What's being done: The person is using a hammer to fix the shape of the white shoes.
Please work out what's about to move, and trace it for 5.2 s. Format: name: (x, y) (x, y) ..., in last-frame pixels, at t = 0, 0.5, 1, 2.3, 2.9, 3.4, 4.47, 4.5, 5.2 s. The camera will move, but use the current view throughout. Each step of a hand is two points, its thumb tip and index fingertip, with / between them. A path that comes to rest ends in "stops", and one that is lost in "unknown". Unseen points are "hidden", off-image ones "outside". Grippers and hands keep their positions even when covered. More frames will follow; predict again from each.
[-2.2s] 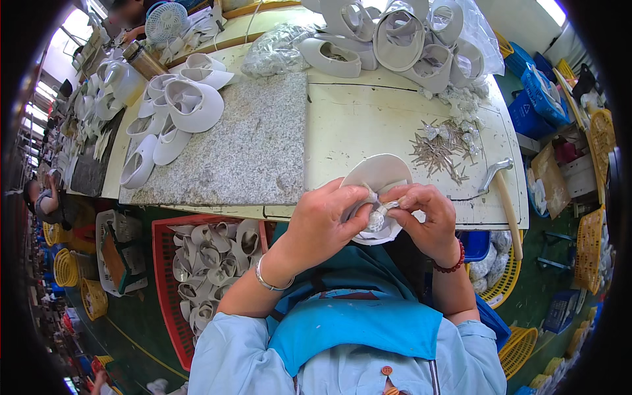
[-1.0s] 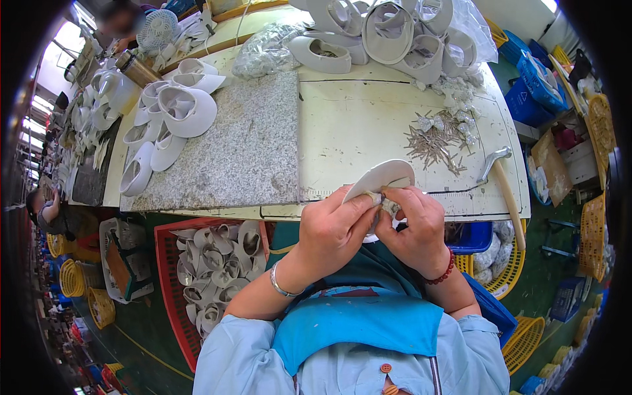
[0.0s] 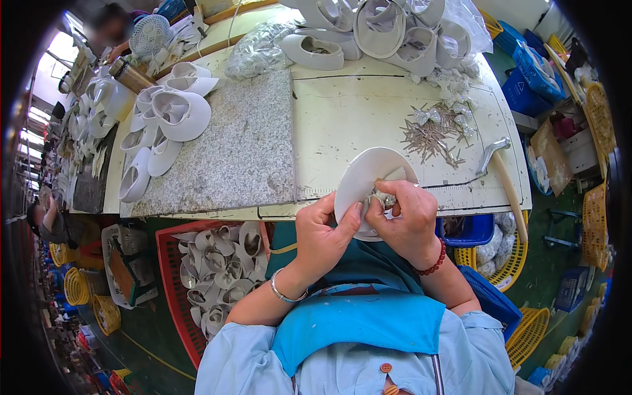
white shoe upper: (371, 178) (369, 179) (368, 181) (394, 173) (397, 170) (391, 169) (390, 174) (390, 173) (388, 179)
left hand: (361, 207)/(360, 193) (362, 205)/(360, 187) (364, 205)/(360, 189) (367, 222)/(370, 194) (368, 220)/(370, 190) (365, 220)/(366, 185) (369, 214)/(372, 189) (370, 214)/(373, 189) (369, 207)/(373, 203)
right hand: (375, 201)/(381, 189) (378, 208)/(378, 188) (374, 210)/(376, 191) (371, 197)/(383, 186) (377, 193)/(386, 180) (379, 198)/(382, 175) (383, 198)/(383, 189) (384, 198)/(383, 188) (382, 205)/(383, 200)

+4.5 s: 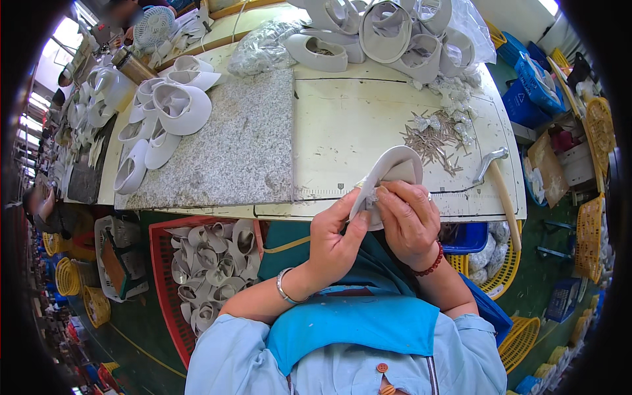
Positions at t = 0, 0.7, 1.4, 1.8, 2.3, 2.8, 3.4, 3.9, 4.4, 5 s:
white shoe upper: (389, 175) (386, 180) (387, 184) (387, 185) (389, 187) (391, 197) (388, 206) (385, 208) (382, 203) (315, 179)
left hand: (367, 214)/(371, 190) (366, 207)/(370, 204) (370, 206)/(373, 199) (371, 204)/(373, 208) (373, 213)/(377, 191) (375, 222)/(378, 196) (378, 219)/(380, 194) (382, 216)/(381, 198) (376, 205)/(380, 192) (304, 189)/(303, 168)
right hand: (381, 199)/(382, 189) (379, 206)/(381, 201) (382, 209)/(382, 205) (381, 208)/(383, 205) (387, 202)/(392, 200) (392, 209)/(397, 209) (388, 210)/(407, 188) (389, 211)/(397, 188) (384, 199)/(393, 190) (324, 177)/(324, 161)

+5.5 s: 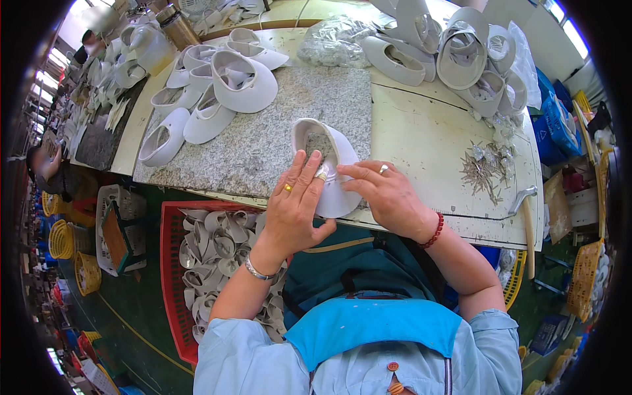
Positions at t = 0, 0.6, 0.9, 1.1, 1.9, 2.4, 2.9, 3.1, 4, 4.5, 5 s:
white shoe upper: (327, 164) (317, 160) (318, 160) (319, 160) (319, 165) (321, 165) (319, 165) (320, 165) (322, 161) (317, 161) (313, 163)
left hand: (328, 214)/(325, 180) (330, 208)/(321, 176) (329, 207)/(321, 179) (330, 207)/(322, 184) (329, 205)/(322, 189) (327, 206)/(322, 186) (324, 205)/(323, 185) (324, 204)/(322, 184) (324, 204)/(330, 183) (323, 207)/(326, 187) (324, 204)/(315, 188)
right hand: (364, 194)/(348, 184) (334, 186)/(343, 180) (331, 189)/(343, 182) (331, 187)/(341, 185) (348, 185)/(340, 179) stops

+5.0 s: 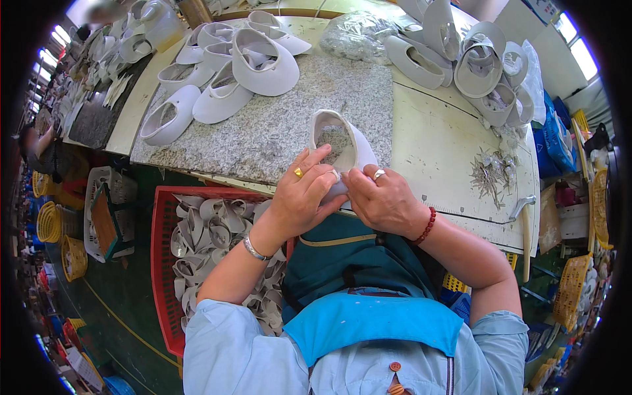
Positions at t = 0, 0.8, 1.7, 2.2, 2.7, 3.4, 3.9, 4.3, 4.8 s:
white shoe upper: (342, 152) (347, 157) (343, 156) (342, 150) (173, 65) (192, 58) stops
hammer with wooden handle: (526, 227) (523, 227) (413, 162) (410, 180) (522, 212) (523, 228) (531, 228) stops
white shoe upper: (415, 62) (415, 62) (415, 62) (415, 62) (415, 62) (407, 60) (405, 120) (400, 123) (365, 125)
nested white shoe uppers: (436, 60) (436, 60) (436, 60) (436, 60) (436, 60) (436, 60) (442, 117) (432, 123) (443, 104)
left hand: (341, 196)/(335, 178) (334, 192)/(333, 181) (342, 188)/(333, 148) (345, 182)/(341, 159) (193, 73)/(176, 58) (416, 89)/(420, 74) (402, 158)/(417, 150) (394, 168)/(403, 161) (351, 184)/(363, 180)
right hand: (356, 197)/(348, 178) (518, 212)/(525, 205) (388, 169)/(384, 157) (394, 179)/(386, 166) (517, 210)/(518, 203) (516, 215)/(523, 205) (523, 208)/(530, 194) (435, 143)/(439, 124) (443, 130)/(446, 114)

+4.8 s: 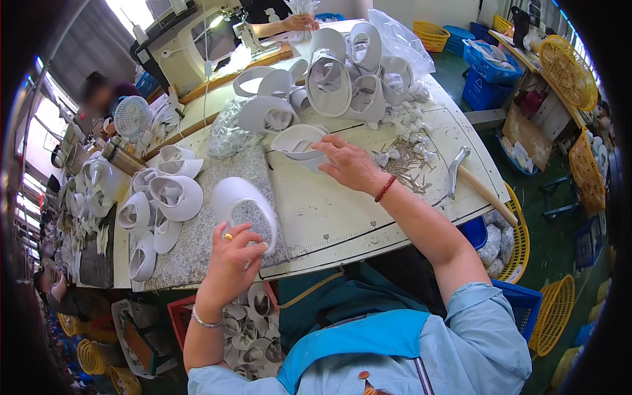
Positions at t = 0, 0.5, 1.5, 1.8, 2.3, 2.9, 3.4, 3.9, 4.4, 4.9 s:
white shoe upper: (244, 212) (264, 223) stops
small silvery white bow: (386, 157) (380, 163) (365, 188) (361, 190) (361, 191) (356, 193) (356, 194) (358, 198) (354, 201) (354, 209)
left hand: (257, 258)/(263, 251) (327, 253)/(335, 232) (359, 185)/(365, 182) (357, 189)/(360, 184) (355, 192)/(359, 188) (350, 193)/(357, 192) (350, 195)/(358, 191) (351, 198)/(357, 198) (351, 198)/(357, 204) (350, 207)/(358, 212)
right hand: (326, 164)/(321, 148) (392, 156)/(389, 152) (393, 173)/(395, 173) (393, 175)/(395, 174) (377, 190)/(376, 185) (370, 197)/(370, 196) (371, 199)/(371, 198) (369, 200)/(368, 202) (367, 203)/(368, 208) (364, 211)/(369, 215)

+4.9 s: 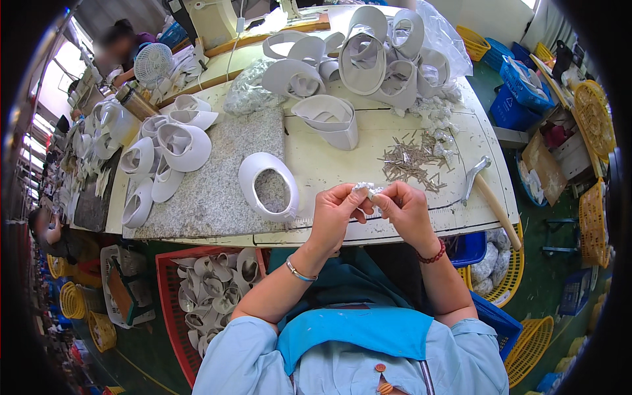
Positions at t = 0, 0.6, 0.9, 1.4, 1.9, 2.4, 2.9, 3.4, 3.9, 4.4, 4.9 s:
small silvery white bow: (367, 191) (365, 196) (367, 202) (370, 205) (368, 203) (368, 206) (368, 201) (367, 202) stops
left hand: (362, 188)/(369, 195) (356, 197)/(367, 202) (356, 203)/(366, 207) (359, 205)/(369, 210) (358, 205)/(368, 207) (358, 207)/(366, 209) (361, 205)/(369, 207) (362, 208)/(369, 209) (361, 208)/(368, 208) (365, 216)/(366, 207) (368, 217)/(369, 208)
right hand: (376, 195)/(379, 201) (374, 199)/(377, 207) (375, 206)/(379, 213) (376, 210)/(381, 216) (380, 208)/(381, 213) (378, 210)/(382, 215) (378, 207)/(380, 212) (377, 206)/(379, 210) (376, 206)/(378, 211) (377, 208)/(386, 211) (374, 213)/(387, 213)

